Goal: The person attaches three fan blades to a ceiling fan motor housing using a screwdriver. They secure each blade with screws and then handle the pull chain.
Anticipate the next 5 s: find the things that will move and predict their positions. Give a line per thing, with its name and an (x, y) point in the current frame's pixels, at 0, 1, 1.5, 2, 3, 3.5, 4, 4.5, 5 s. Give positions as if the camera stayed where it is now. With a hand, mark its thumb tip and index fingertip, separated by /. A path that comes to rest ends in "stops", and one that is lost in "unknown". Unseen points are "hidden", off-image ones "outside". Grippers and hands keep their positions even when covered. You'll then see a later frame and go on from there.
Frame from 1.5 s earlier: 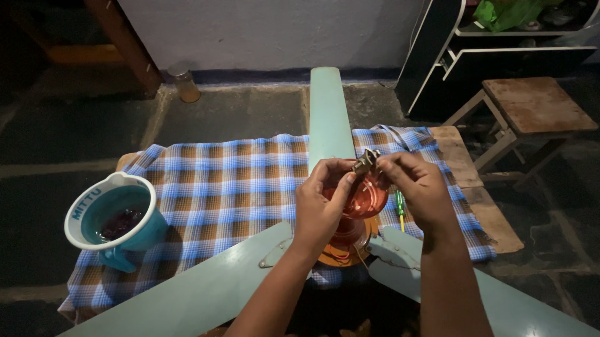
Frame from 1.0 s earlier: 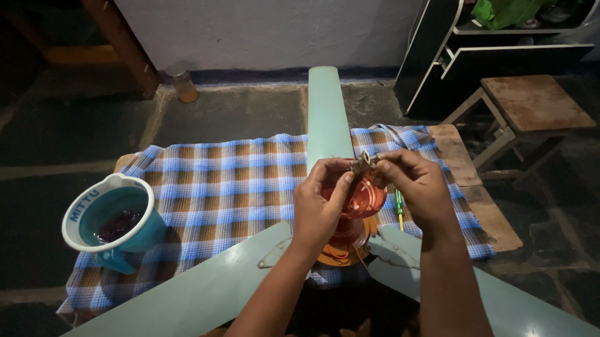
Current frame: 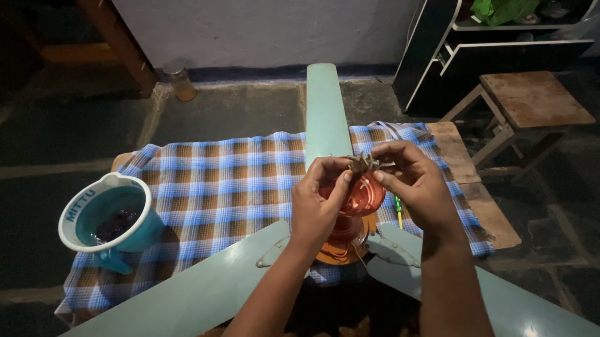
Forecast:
metal shackle clamp: (362, 164) (363, 164) (363, 165) (365, 165) (364, 166) (363, 165) (360, 165) (366, 160) (386, 164)
thin metal pin: (386, 165) hidden hidden hidden hidden hidden hidden (324, 164) (335, 179)
left hand: (348, 173)/(348, 167) (350, 173)/(349, 167) (350, 174)/(349, 167) (351, 175)/(350, 169) (350, 176)/(349, 169) (350, 175)/(349, 169) (348, 179)/(342, 169) (316, 177)/(312, 169) (320, 168)/(328, 170)
right hand: (378, 173)/(376, 157) (378, 171)/(376, 160) (382, 171)/(379, 159) (380, 174)/(377, 161) (380, 166)/(372, 157) (385, 170)/(375, 154) (355, 177)/(354, 166) (364, 170)/(359, 162) (392, 173)/(381, 164)

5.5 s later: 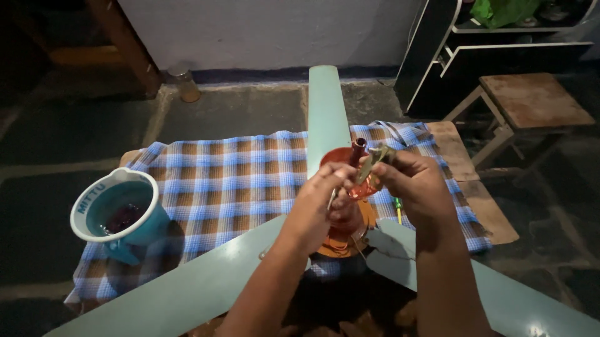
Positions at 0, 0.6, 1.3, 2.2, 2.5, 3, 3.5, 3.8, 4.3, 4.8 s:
metal shackle clamp: (372, 164) (368, 168) (345, 186) (311, 225) (316, 227) (318, 229) (317, 228) (317, 228) (316, 228) (310, 233)
thin metal pin: (332, 198) (361, 173) hidden hidden hidden hidden hidden hidden hidden hidden
left hand: (345, 173)/(352, 172) (373, 182)/(374, 177) (339, 203)/(335, 177) (305, 232)/(309, 220) (310, 233)/(311, 223) (310, 235)/(307, 224) (307, 228)/(305, 220) (309, 230)/(307, 222) (312, 236)/(308, 227) (303, 220)/(300, 229)
right hand: (376, 167)/(368, 162) (379, 165)/(368, 152) (358, 184)/(352, 177) (327, 232)/(322, 223) (326, 229)/(323, 224) (327, 229)/(324, 224) (329, 227)/(324, 222) (327, 225)/(323, 221) (330, 220)/(324, 219) (318, 237)/(316, 227)

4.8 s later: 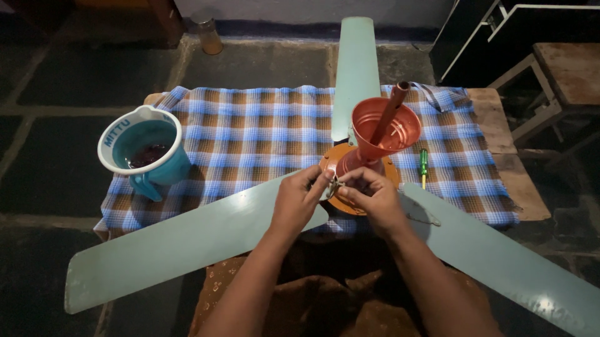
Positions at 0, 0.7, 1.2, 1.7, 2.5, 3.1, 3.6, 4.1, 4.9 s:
metal shackle clamp: (335, 186) (341, 181) (341, 181) (344, 185) (347, 184) (346, 182) stops
left hand: (331, 171)/(325, 182) (334, 182)/(334, 177) (334, 179)/(332, 176) (336, 175)/(336, 184) (338, 187)/(336, 177) (339, 186)/(336, 177) (330, 168)/(330, 193) (339, 183)/(335, 179) (332, 172)/(335, 184)
right hand: (343, 190)/(341, 182) (350, 180)/(345, 177) (351, 177)/(345, 187) (354, 175)/(346, 188) (358, 172)/(349, 187) (359, 172)/(350, 186) (350, 176)/(342, 189) stops

